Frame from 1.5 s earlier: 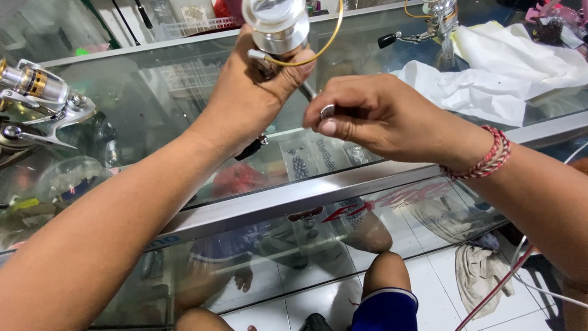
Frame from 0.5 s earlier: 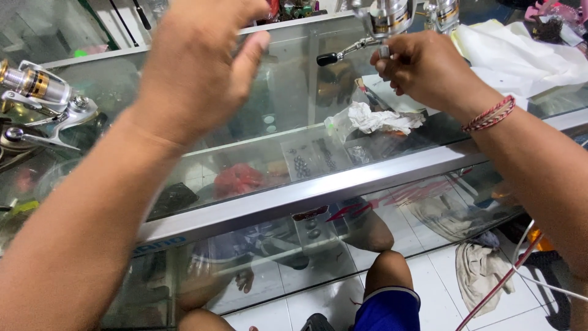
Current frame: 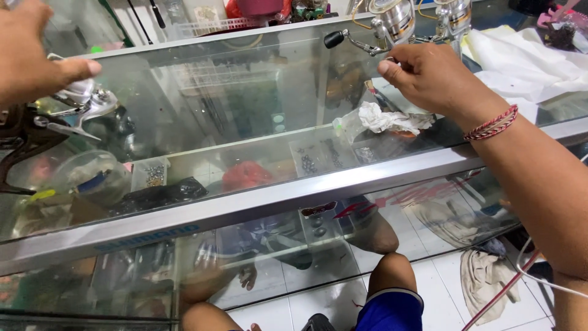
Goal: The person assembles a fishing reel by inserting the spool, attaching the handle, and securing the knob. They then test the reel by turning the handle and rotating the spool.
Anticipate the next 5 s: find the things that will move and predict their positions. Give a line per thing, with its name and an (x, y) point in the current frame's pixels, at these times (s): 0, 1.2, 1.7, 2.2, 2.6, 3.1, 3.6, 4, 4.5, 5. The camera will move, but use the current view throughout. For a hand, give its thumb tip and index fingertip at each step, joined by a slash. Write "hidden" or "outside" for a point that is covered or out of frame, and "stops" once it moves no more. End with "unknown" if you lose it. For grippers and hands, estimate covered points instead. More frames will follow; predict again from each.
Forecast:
silver and gold spinning reel: (78, 97) (287, 88) (291, 83) (279, 79) (280, 81) stops
left hand: (106, 66)/(55, 18) (302, 77)/(288, 53) (294, 119)/(275, 54) (294, 118)/(279, 59) (295, 115)/(279, 60) (294, 118)/(278, 60) (296, 120)/(279, 60) (296, 119)/(281, 59) (296, 121)/(281, 61) (300, 122)/(282, 60)
right hand: (380, 66)/(393, 78) (376, 71)/(385, 75) (308, 110)/(326, 103) (307, 109)/(322, 112) (307, 112)/(314, 107) (305, 111)/(309, 108) (305, 115)/(312, 106) (321, 79)/(311, 56) (329, 69)/(311, 51) (329, 64)/(309, 52)

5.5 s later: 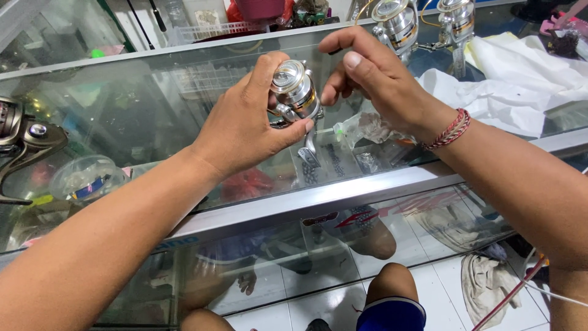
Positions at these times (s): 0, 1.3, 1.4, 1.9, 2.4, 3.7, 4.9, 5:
small silver handle screw cap: (320, 114) (317, 110) hidden hidden hidden (324, 108) stops
left hand: (308, 126)/(290, 66) (298, 122)/(287, 65) (297, 121)/(287, 65) (286, 120)/(286, 73) (298, 120)/(285, 71) (301, 100)/(287, 75) stops
right hand: (341, 67)/(321, 59) (318, 115)/(323, 110) (317, 113)/(323, 113) (320, 115)/(325, 106) (321, 115)/(325, 106) (324, 116)/(328, 102) (327, 110)/(324, 86) (329, 104)/(325, 83)

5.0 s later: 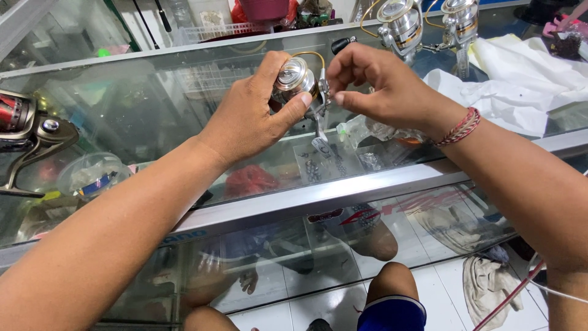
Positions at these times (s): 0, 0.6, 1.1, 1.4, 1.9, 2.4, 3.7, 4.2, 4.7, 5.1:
right hand: (333, 103)/(328, 82) (355, 99)/(332, 74) (356, 95)/(332, 74) (355, 95)/(332, 74) (353, 89)/(331, 72) (330, 104)/(338, 107) (333, 108)/(332, 90) (336, 107)/(333, 96) (333, 110)/(332, 96) (330, 101)/(334, 101)

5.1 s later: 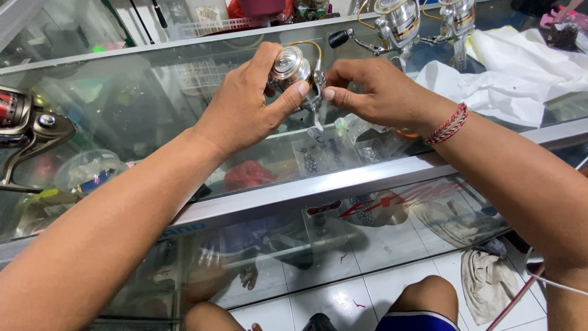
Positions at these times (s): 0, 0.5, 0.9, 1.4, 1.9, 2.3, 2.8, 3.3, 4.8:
silver and gold spinning reel: (293, 75) (291, 73) (292, 75) (294, 76) (292, 74) (292, 74) (293, 74) (301, 80) (309, 55)
reel crank handle with black grip: hidden hidden hidden hidden hidden hidden hidden (283, 112) (276, 88)
small silver handle screw cap: (324, 92) (323, 90) (324, 91) (327, 92) (324, 91) (323, 90) (328, 90) (326, 113) (326, 113)
round silver drag knob: (286, 62) (284, 60) (283, 62) (286, 61) (284, 60) (284, 60) (286, 61) (292, 61) (307, 26)
left hand: (303, 88)/(285, 69) (302, 87)/(283, 68) (300, 87)/(282, 68) (303, 88)/(284, 67) (302, 89)/(285, 68) (303, 89)/(285, 69) (303, 88)/(285, 69) (286, 61)/(290, 56) (273, 93)/(274, 79)
right hand: (326, 96)/(330, 96) (327, 96)/(324, 90) (328, 103)/(328, 93) (323, 107)/(328, 95) (323, 104)/(327, 91) (325, 100)/(329, 94) (326, 102)/(329, 89) (337, 95)/(340, 90) (321, 126)/(315, 118)

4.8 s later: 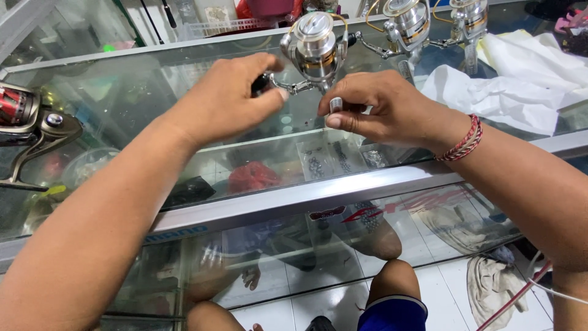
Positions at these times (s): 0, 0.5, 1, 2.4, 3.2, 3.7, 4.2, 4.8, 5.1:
silver and gold spinning reel: (317, 53) (330, 30) (283, 85) (288, 108) (295, 111) (298, 111) stops
reel crank handle with black grip: (283, 86) (274, 103) (272, 134) hidden hidden hidden hidden hidden hidden
round silver drag knob: (315, 25) (302, 46) (288, 67) (325, 92) (333, 100) (336, 100) (337, 100) (339, 103) (340, 104)
left hand: (280, 91)/(281, 78) (267, 92)/(268, 101) (311, 115)/(305, 61) (296, 86)/(272, 119) (309, 93)/(275, 120) (311, 95)/(275, 120) (311, 95)/(278, 119) (313, 95)/(282, 119) (312, 96)/(285, 121)
right hand: (327, 124)/(322, 116) (334, 107)/(329, 99) (335, 138)/(319, 132) (340, 87)/(320, 84) (334, 98)/(323, 91) (331, 88)/(324, 90) (335, 114)/(327, 92) (338, 114)/(328, 91) (338, 98)/(326, 90)

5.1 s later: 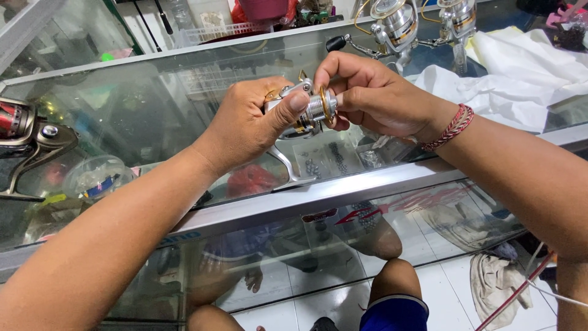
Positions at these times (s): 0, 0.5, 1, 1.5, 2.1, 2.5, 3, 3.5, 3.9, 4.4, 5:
silver and gold spinning reel: (294, 114) (297, 117) (291, 107) (292, 110) (294, 114) (288, 108) (295, 120) (293, 116) (291, 110) (285, 106) (273, 98)
round silver drag knob: (334, 104) (336, 109) (330, 96) (331, 99) (332, 104) (330, 97) (338, 111) (335, 106) (332, 99) stops
left hand: (304, 97)/(278, 123) (310, 101)/(296, 125) (304, 89)/(271, 118) (305, 90)/(270, 120) (307, 93)/(272, 123) (301, 85)/(270, 119) (309, 97)/(287, 125) (306, 95)/(284, 123) (302, 87)/(266, 117) (295, 76)/(259, 112) (274, 62)/(244, 100)
right hand: (331, 98)/(319, 91) (336, 109)/(324, 95) (332, 100)/(336, 97) (339, 108)/(340, 109) (338, 104)/(338, 112) (331, 104)/(336, 106) (346, 89)/(341, 96) (327, 110)/(333, 106) (332, 106)/(333, 95) (325, 99)/(330, 87) (334, 94)/(328, 94)

